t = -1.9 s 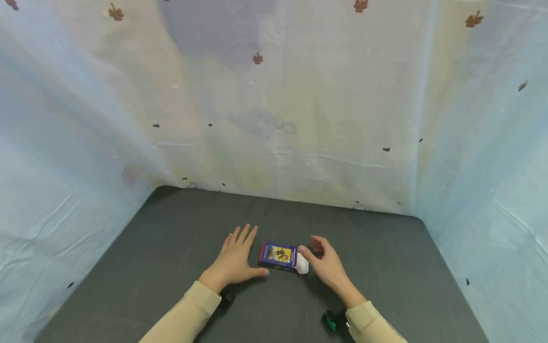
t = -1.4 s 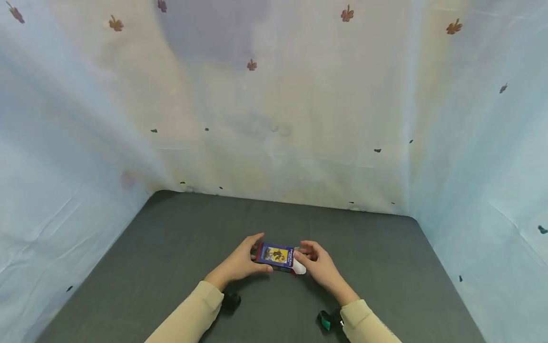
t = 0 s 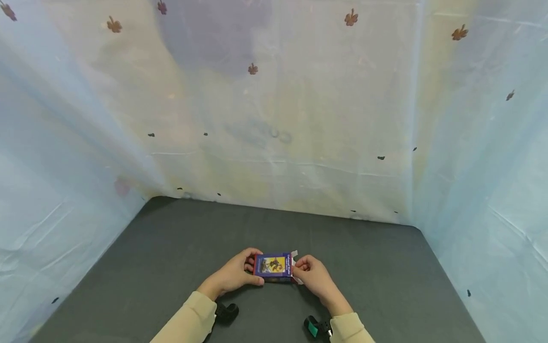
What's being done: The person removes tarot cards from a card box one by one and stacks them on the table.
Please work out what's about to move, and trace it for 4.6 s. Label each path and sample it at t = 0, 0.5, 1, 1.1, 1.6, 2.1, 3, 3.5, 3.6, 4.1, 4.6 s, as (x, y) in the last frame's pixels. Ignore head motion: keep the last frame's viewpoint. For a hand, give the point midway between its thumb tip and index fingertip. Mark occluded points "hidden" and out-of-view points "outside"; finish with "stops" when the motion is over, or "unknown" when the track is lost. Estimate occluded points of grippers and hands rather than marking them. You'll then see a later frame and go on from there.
tarot card with red-winged angel: hidden hidden hidden (294, 262) (297, 261) (299, 261) (329, 260) (335, 264) (334, 263) (333, 260) (332, 259)
right hand: (290, 270) (290, 273) (291, 272) (291, 271) (296, 267) (300, 263) (339, 254) (338, 251) (336, 250) stops

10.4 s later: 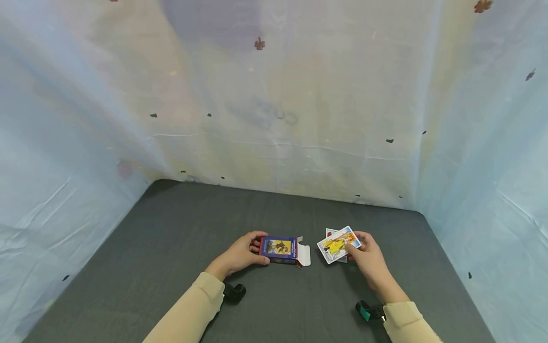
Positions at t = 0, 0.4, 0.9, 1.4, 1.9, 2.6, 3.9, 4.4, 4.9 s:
tarot card with yellow-robed figure: (339, 245) (349, 248) (357, 249) (359, 247) (358, 245) (346, 244) (336, 245) stops
right hand: (347, 240) (357, 241) (365, 241) (365, 238) (360, 236) (348, 234) (338, 235) (337, 235) (335, 232)

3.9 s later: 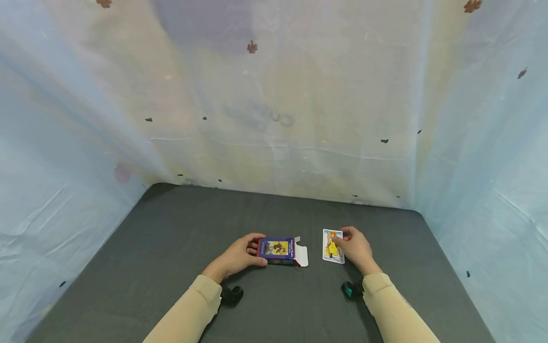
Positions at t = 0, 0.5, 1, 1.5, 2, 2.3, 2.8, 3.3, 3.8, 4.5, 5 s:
tarot card with figure against blue sky: hidden hidden hidden hidden hidden hidden hidden (297, 247) (302, 245) (307, 245) (310, 250)
right hand: (336, 236) (335, 236) (332, 232) (303, 241) (293, 248) (292, 250) (292, 252) (293, 255) (305, 248) (312, 243) (310, 246)

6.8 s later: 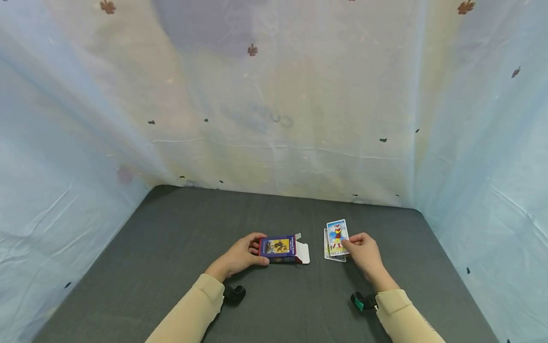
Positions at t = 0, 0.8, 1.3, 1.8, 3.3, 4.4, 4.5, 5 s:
right hand: (343, 243) (342, 245) (342, 248) (342, 249) (295, 250) stops

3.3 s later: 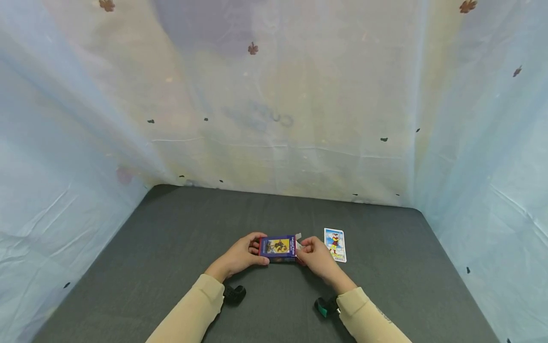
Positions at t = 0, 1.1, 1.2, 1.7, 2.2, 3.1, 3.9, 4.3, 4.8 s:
tarot card with colorful figure on yellow: hidden (295, 248) (296, 248) (298, 248) (301, 244) (305, 251) (316, 251) (328, 240) (337, 236)
right hand: (296, 250) (291, 254) (292, 255) (294, 253) (301, 245) (302, 247) (317, 247) (333, 239) (342, 240)

